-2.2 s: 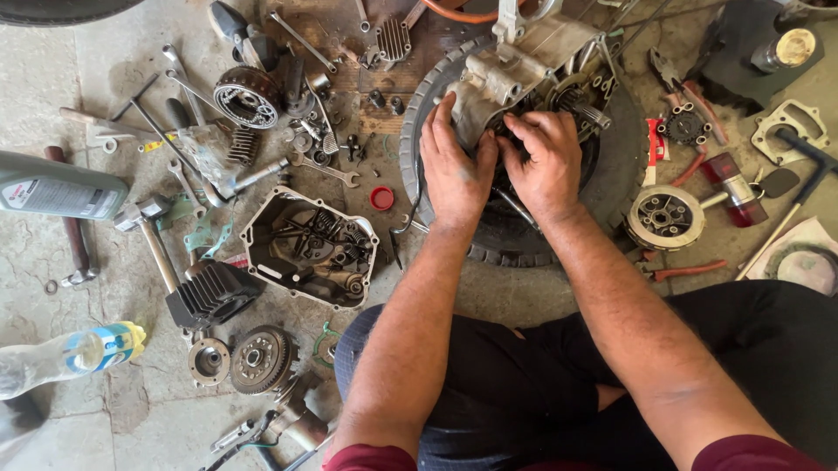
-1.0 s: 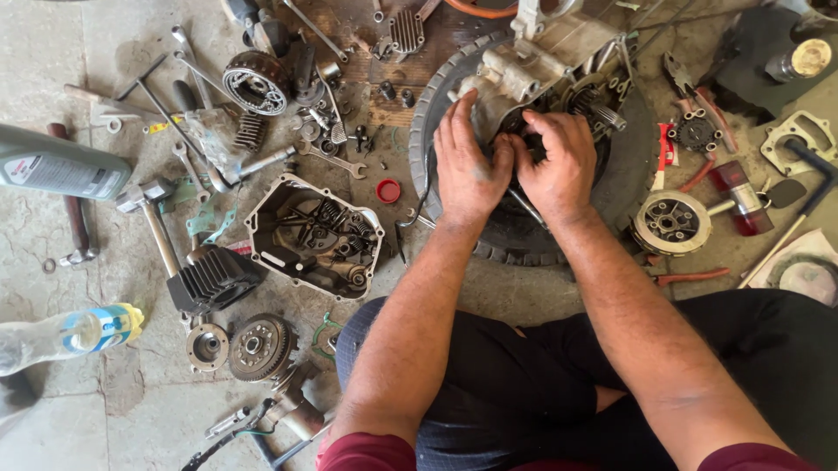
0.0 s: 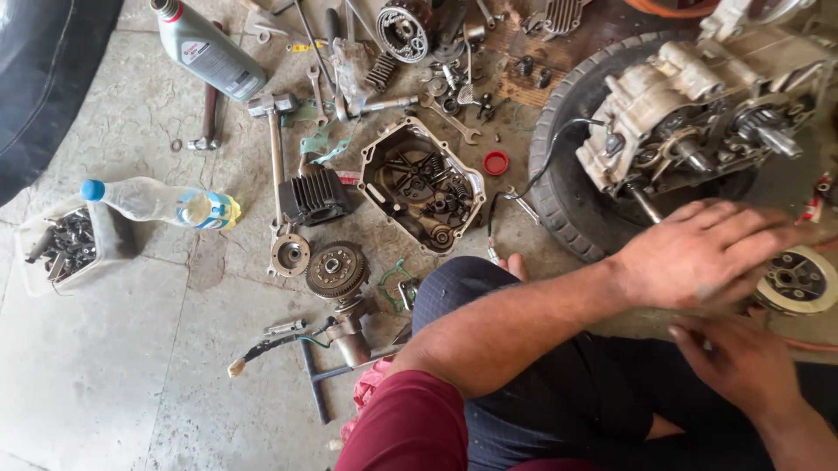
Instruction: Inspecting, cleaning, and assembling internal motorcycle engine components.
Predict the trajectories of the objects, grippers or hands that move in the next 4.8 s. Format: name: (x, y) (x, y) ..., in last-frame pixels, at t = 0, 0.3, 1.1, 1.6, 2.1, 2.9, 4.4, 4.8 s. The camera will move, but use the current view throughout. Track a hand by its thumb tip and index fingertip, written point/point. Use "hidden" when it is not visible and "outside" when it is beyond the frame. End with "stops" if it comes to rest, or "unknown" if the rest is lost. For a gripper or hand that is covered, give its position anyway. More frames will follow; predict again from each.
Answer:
left hand: (756, 270)/(787, 225) (690, 197)/(705, 172) (688, 190)/(697, 165) (649, 129)/(645, 111) (697, 154)/(695, 136) (417, 179)/(421, 170) (401, 174)/(381, 168) (394, 178)/(375, 176)
right hand: (673, 332)/(685, 320) (646, 337)/(652, 328) (648, 343)/(653, 334) (657, 341)/(658, 330) (657, 342)/(658, 330) (643, 339)/(646, 328) (648, 343)/(651, 332) (650, 343)/(653, 330)

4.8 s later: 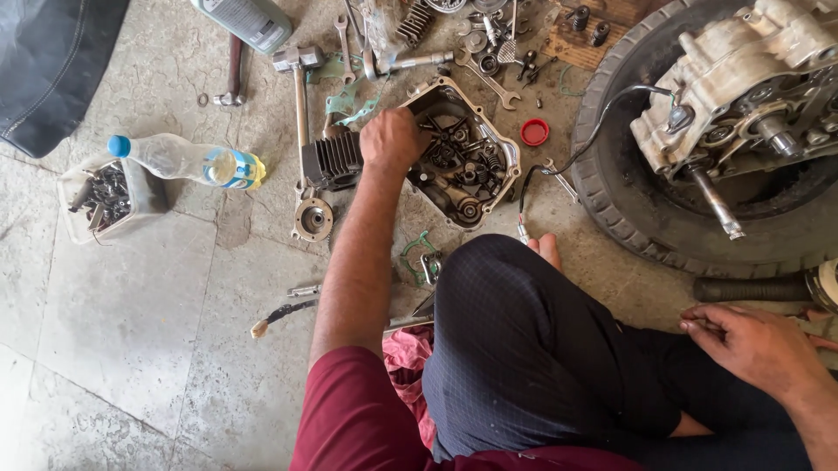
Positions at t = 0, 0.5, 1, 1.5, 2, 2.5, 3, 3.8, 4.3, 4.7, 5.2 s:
left hand: (424, 137)/(404, 135) (438, 146)/(416, 145) (445, 141)/(426, 141) (400, 132)/(383, 133) (457, 205)/(439, 189) (448, 199)/(441, 195) (446, 181)/(444, 184) (462, 167)/(463, 169) (454, 156)/(448, 163) (451, 178)/(462, 158) (470, 177)/(466, 161)

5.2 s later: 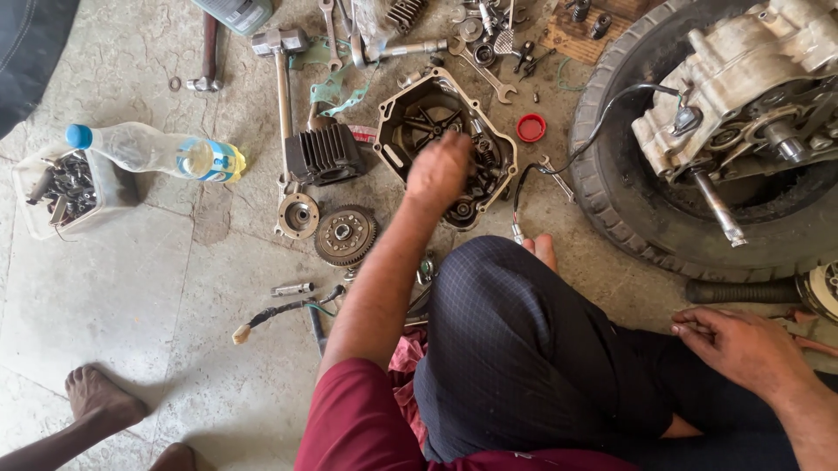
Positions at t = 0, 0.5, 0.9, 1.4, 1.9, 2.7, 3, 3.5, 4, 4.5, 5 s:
left hand: (464, 167)/(459, 150) (427, 144)/(435, 130) (402, 119)/(399, 107) (449, 186)/(456, 181) (462, 202)/(470, 198) (434, 138)/(432, 143) (441, 147)/(437, 146) (423, 139)/(413, 151) (433, 141)/(428, 149) (436, 151)/(435, 159) (482, 170)/(479, 152)

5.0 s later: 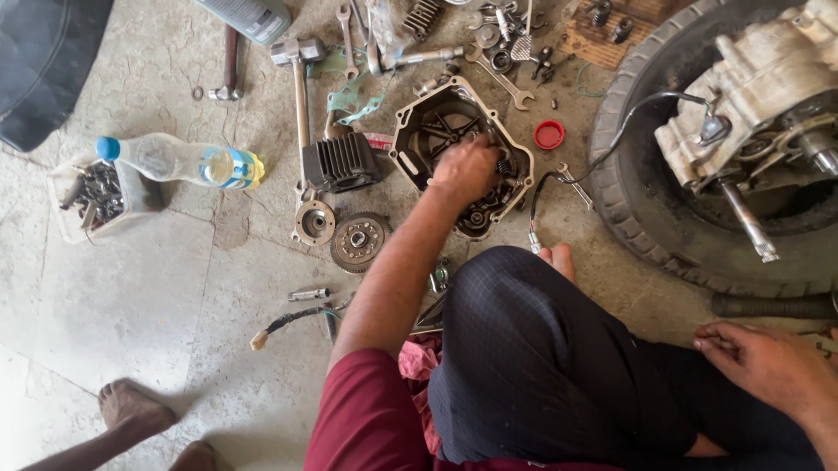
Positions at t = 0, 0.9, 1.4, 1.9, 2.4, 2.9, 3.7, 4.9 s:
left hand: (494, 178)/(492, 160) (487, 189)/(500, 181) (462, 177)/(472, 169) (477, 206)/(493, 195) (484, 209)/(488, 210) (459, 211)/(461, 205) (454, 162)/(458, 150) (469, 141)/(475, 136)

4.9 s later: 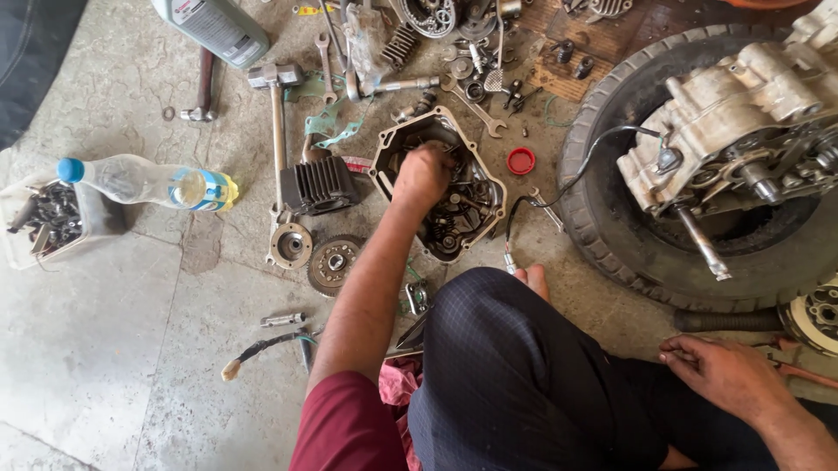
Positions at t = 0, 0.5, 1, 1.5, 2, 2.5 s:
left hand: (441, 165)/(446, 161) (411, 150)/(420, 140) (440, 168)/(450, 160) (433, 173)/(431, 174) (420, 222)/(437, 206) (375, 228)/(375, 212)

